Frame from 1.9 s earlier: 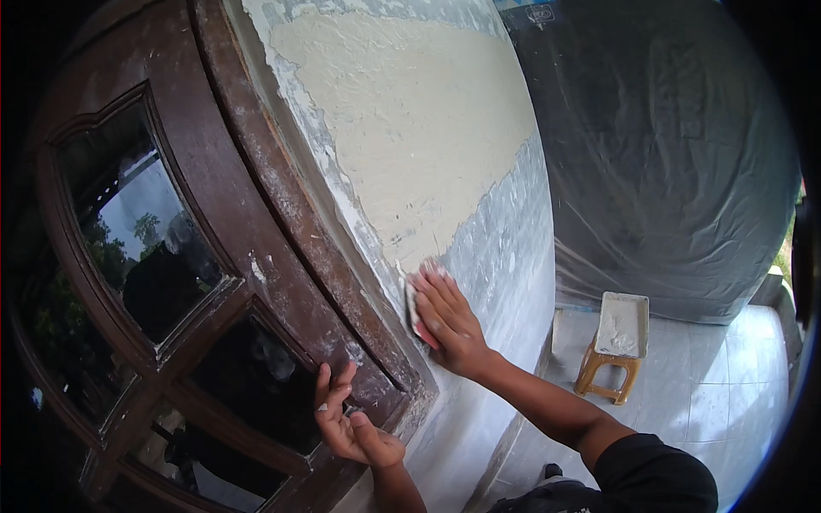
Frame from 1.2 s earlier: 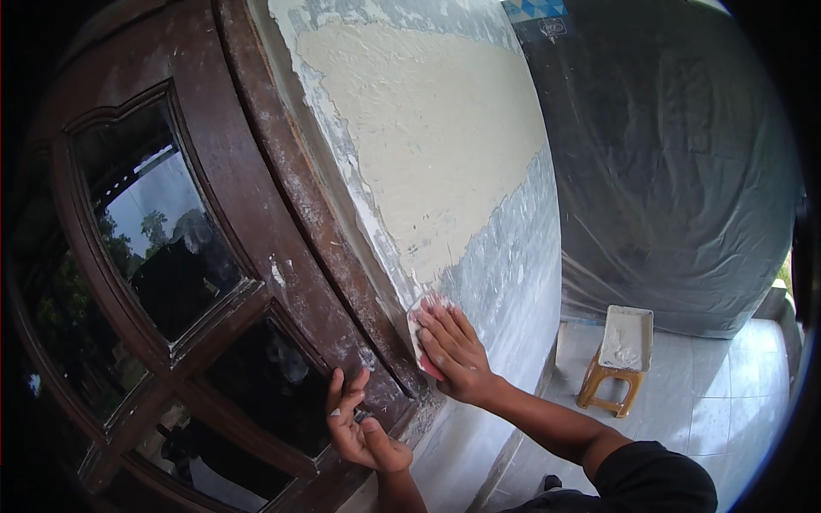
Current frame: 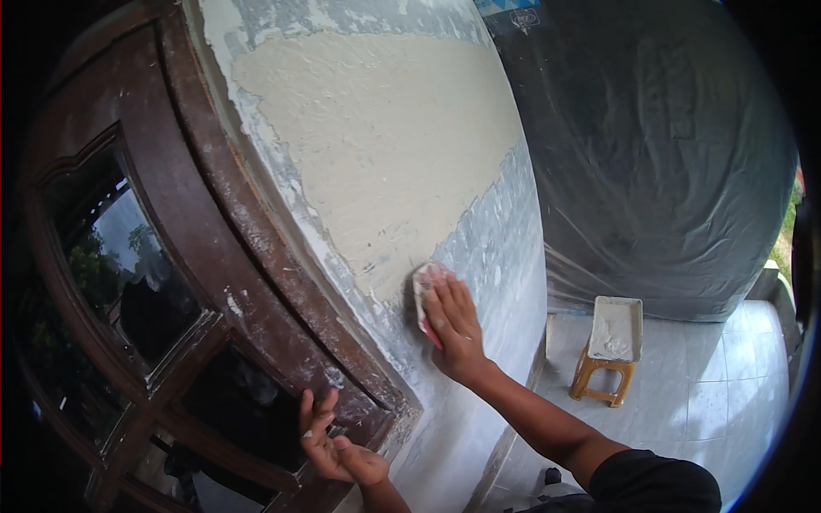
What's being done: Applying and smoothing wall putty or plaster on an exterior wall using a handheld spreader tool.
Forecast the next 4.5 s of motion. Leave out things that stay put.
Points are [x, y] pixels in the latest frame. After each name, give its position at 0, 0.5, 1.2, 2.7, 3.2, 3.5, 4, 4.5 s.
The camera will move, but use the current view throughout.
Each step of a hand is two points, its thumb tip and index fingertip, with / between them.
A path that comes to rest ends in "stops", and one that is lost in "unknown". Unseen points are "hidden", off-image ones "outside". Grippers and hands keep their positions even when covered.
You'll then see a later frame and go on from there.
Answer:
red plastic putty spreader: [432, 303] [536, 363] [630, 383] [620, 357] [615, 358] [627, 353] [641, 361] [650, 372]
left hand: [338, 438]/[325, 411] [521, 391]/[519, 380] [596, 374]/[596, 371] [575, 393]/[573, 397] [574, 396]/[572, 399] [576, 395]/[573, 399] [583, 386]/[580, 390] [584, 395]/[581, 399]
right hand: [424, 330]/[424, 300] [542, 381]/[537, 356] [629, 379]/[629, 374] [615, 359]/[617, 354] [613, 359]/[611, 353] [627, 354]/[627, 349] [640, 358]/[640, 355] [650, 368]/[652, 367]

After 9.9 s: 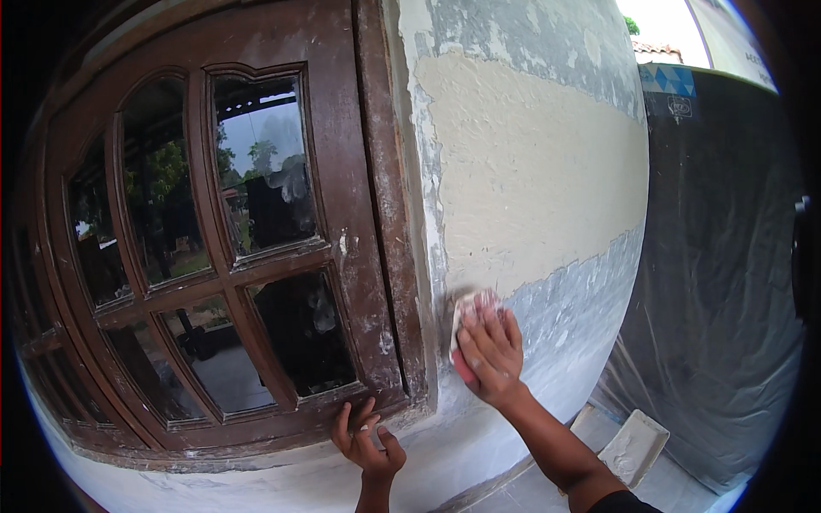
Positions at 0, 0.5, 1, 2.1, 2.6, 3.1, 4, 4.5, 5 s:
red plastic putty spreader: [473, 333] [469, 306] [465, 317] [478, 326] [468, 300] [458, 343] [463, 370] [473, 353] [481, 310]
right hand: [453, 351]/[453, 332] [451, 333]/[451, 314] [448, 339]/[448, 320] [459, 344]/[462, 318] [454, 328]/[452, 301] [443, 353]/[441, 330] [446, 378]/[446, 357] [456, 362]/[458, 338] [467, 330]/[469, 298]

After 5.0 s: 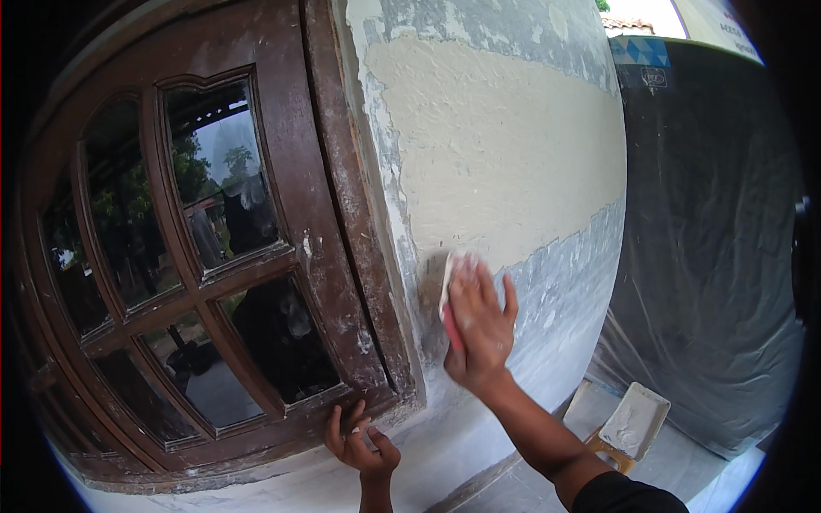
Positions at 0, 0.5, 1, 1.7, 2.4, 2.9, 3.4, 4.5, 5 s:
red plastic putty spreader: [457, 298] [452, 283] [446, 303] [447, 352] [467, 316] [463, 325] [447, 332] [431, 348] [439, 332]
right hand: [445, 319]/[442, 287] [435, 310]/[434, 281] [433, 328]/[430, 308] [433, 368]/[427, 351] [445, 341]/[442, 319] [449, 344]/[440, 322] [431, 354]/[423, 332] [415, 369]/[410, 351] [423, 354]/[417, 331]

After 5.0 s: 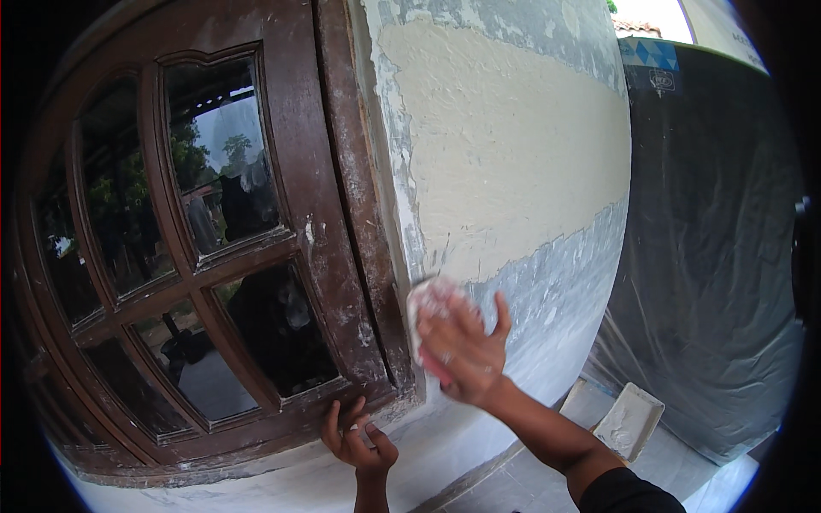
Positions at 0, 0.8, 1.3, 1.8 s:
red plastic putty spreader: [440, 326] [448, 289] [452, 319] [439, 334]
right hand: [423, 348]/[418, 325] [430, 311]/[423, 285] [436, 329]/[429, 303] [428, 344]/[420, 322]

